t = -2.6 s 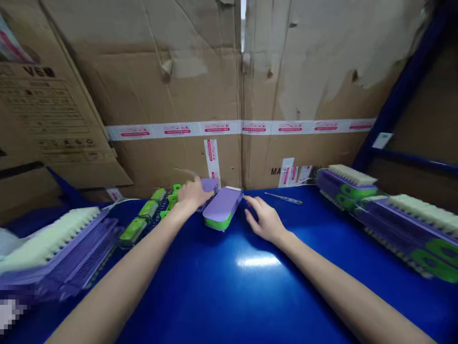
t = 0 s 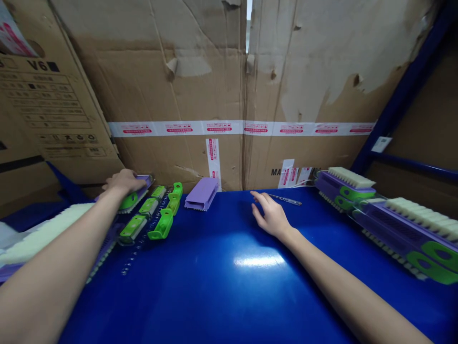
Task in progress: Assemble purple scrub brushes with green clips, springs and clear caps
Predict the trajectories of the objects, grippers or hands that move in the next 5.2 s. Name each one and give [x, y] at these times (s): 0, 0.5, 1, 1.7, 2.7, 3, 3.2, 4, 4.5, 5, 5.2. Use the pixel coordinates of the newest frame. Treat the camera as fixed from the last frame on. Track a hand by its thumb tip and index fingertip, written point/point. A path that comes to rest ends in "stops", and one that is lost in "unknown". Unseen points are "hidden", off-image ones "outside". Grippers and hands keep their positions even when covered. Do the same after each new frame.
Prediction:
purple brush with green clip: [135, 193] [135, 195] [135, 197] [130, 203] stops
purple brush body: [202, 193] [202, 193] [202, 193] [218, 200] [239, 222] [237, 223] [237, 222] [236, 219] [248, 229] [247, 218] [245, 209]
green U-shaped clip: [162, 225] [162, 225] [162, 225] [162, 225] [162, 225] [162, 225] [162, 225] [203, 223] [239, 228] [257, 219] [265, 213]
right hand: [254, 205]/[250, 193] [254, 205]/[249, 193] [253, 206]/[248, 194] [253, 211]/[247, 200] [252, 213]/[253, 192] [253, 212]/[253, 193] [254, 212]/[253, 193] [254, 210]/[255, 191] [251, 211]/[249, 205] [256, 202]/[258, 192] [262, 198]/[262, 192]

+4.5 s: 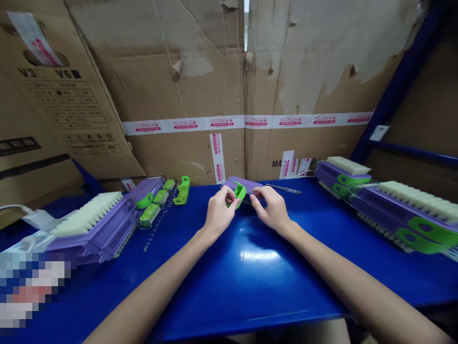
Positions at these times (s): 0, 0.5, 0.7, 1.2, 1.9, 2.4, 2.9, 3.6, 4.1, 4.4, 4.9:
purple brush body: [245, 187] [244, 187] [245, 188] [241, 189] [240, 194] [241, 196] [231, 203] [230, 203] [231, 202] [232, 203] [235, 202]
green U-shaped clip: [240, 195] [255, 195] [263, 192] [258, 194] [258, 197] [257, 202] [248, 203] [247, 203] [248, 203] stops
left hand: [240, 199]/[234, 200] [241, 194]/[238, 181] [234, 201]/[235, 183] [232, 203]/[230, 193] [229, 203]/[231, 190] [236, 209]/[235, 196] [241, 211]/[237, 188] [240, 210]/[239, 191] [241, 209]/[242, 191] [245, 215]/[239, 191] [243, 212]/[236, 186]
right hand: [253, 196]/[250, 192] [257, 188]/[258, 180] [262, 185]/[263, 181] [260, 188]/[262, 184] [260, 188]/[261, 185] [258, 189]/[261, 185] [245, 200]/[249, 183] [245, 202]/[247, 184] [244, 202]/[248, 185] [243, 202]/[248, 186] [245, 198]/[251, 185]

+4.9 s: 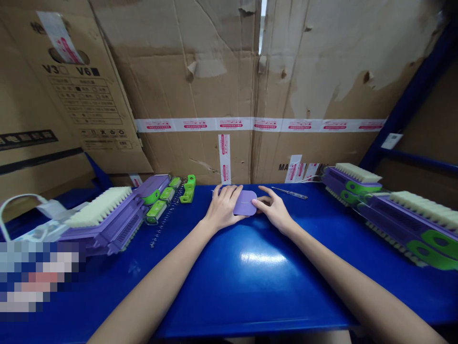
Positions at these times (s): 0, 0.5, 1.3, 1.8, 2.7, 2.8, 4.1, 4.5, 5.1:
purple brush body: [241, 203] [243, 195] stops
flat green plate: [155, 208] [155, 208] [155, 208] [155, 208] hidden hidden [209, 195] stops
clear plastic cap: [155, 216] [155, 216] [155, 216] [155, 216] hidden hidden [210, 200] stops
left hand: [248, 213]/[242, 187] [240, 206]/[232, 186] [231, 195]/[226, 188] [187, 187]/[184, 191] [164, 197]/[162, 192] [166, 194]/[165, 191] [212, 196]/[207, 194] [209, 193]/[207, 194] [214, 195]/[207, 194]
right hand: [252, 200]/[257, 187] [267, 191]/[269, 186] [265, 193]/[267, 186] [265, 193]/[267, 186] [265, 193]/[266, 186] [265, 193]/[267, 186] [265, 193]/[267, 185] [258, 202]/[259, 181] [257, 206]/[255, 186]

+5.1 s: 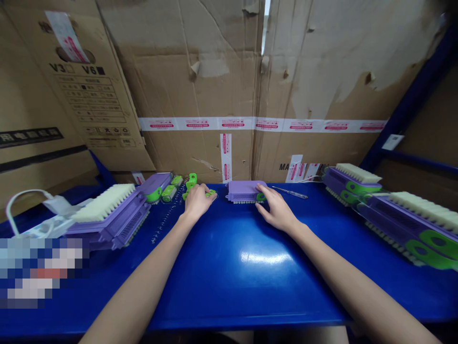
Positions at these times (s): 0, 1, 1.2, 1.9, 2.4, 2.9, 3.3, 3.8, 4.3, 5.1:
green U-shaped clip: [260, 197] [262, 197] [262, 197] [265, 196] [266, 188] stops
flat green plate: [210, 193] [212, 194] [213, 194] [218, 186] [237, 216] [236, 216] [236, 216] [244, 208] [248, 208] [243, 204]
long metal spring: [162, 223] [162, 223] [162, 223] [162, 223] [162, 223] [158, 228] [155, 232] [223, 222] [236, 213] [251, 202]
left hand: [215, 193]/[209, 193] [216, 193]/[213, 193] [215, 193]/[212, 190] [219, 186]/[218, 187] [239, 210]/[236, 212] [183, 206]/[175, 200] [174, 223]/[173, 220] [239, 213]/[239, 211] [246, 206]/[248, 205] [243, 206]/[242, 190]
right hand: [258, 204]/[256, 185] [258, 204]/[257, 185] [259, 203]/[257, 184] [262, 202]/[261, 182] [257, 208]/[252, 190] [258, 207]/[252, 189] [243, 227]/[236, 204] [245, 217]/[238, 200] [256, 206]/[248, 196] [258, 206]/[255, 196]

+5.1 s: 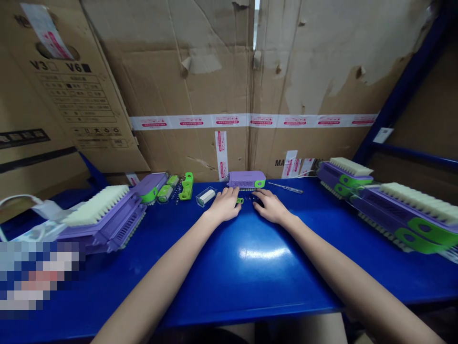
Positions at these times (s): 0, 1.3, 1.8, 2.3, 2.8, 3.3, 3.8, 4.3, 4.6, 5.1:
flat green plate: [240, 201] [244, 193] [246, 194] [246, 195] [246, 193] [246, 195] [246, 195] [245, 197] stops
long metal spring: [248, 199] [271, 181] [275, 185] [274, 188] [276, 187] [272, 189] [269, 191] [264, 192] [261, 193] [258, 196]
left hand: [240, 203]/[239, 188] [245, 195]/[244, 190] [250, 196]/[247, 186] [252, 197]/[246, 186] [251, 195]/[246, 185] [249, 196]/[246, 184] [248, 194]/[246, 184] [247, 195]/[246, 186] [244, 197]/[247, 187] [248, 195]/[248, 187]
right hand: [255, 202]/[252, 193] [254, 177]/[251, 188] [253, 185]/[253, 190] [252, 189]/[252, 189] [253, 191]/[253, 189] [250, 192]/[251, 189] [250, 191]/[249, 188] [248, 192]/[248, 189] [247, 196]/[245, 190] [248, 197]/[244, 193]

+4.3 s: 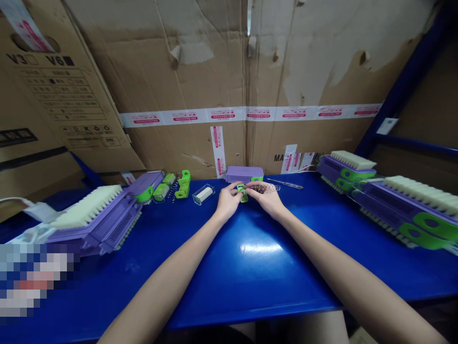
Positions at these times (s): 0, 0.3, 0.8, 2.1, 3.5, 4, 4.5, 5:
flat green plate: [243, 194] [243, 195] [243, 197] [246, 197] [247, 191] [251, 188] stops
long metal spring: [262, 189] [259, 190] [256, 193] [255, 206] [251, 172] [241, 177] [241, 172] [243, 172]
left hand: [245, 193]/[244, 183] [241, 194]/[245, 183] [245, 192]/[246, 184] [249, 200]/[253, 184] [249, 199]/[250, 189] [242, 195]/[244, 195] [244, 195]/[243, 194] [242, 196]/[240, 194]

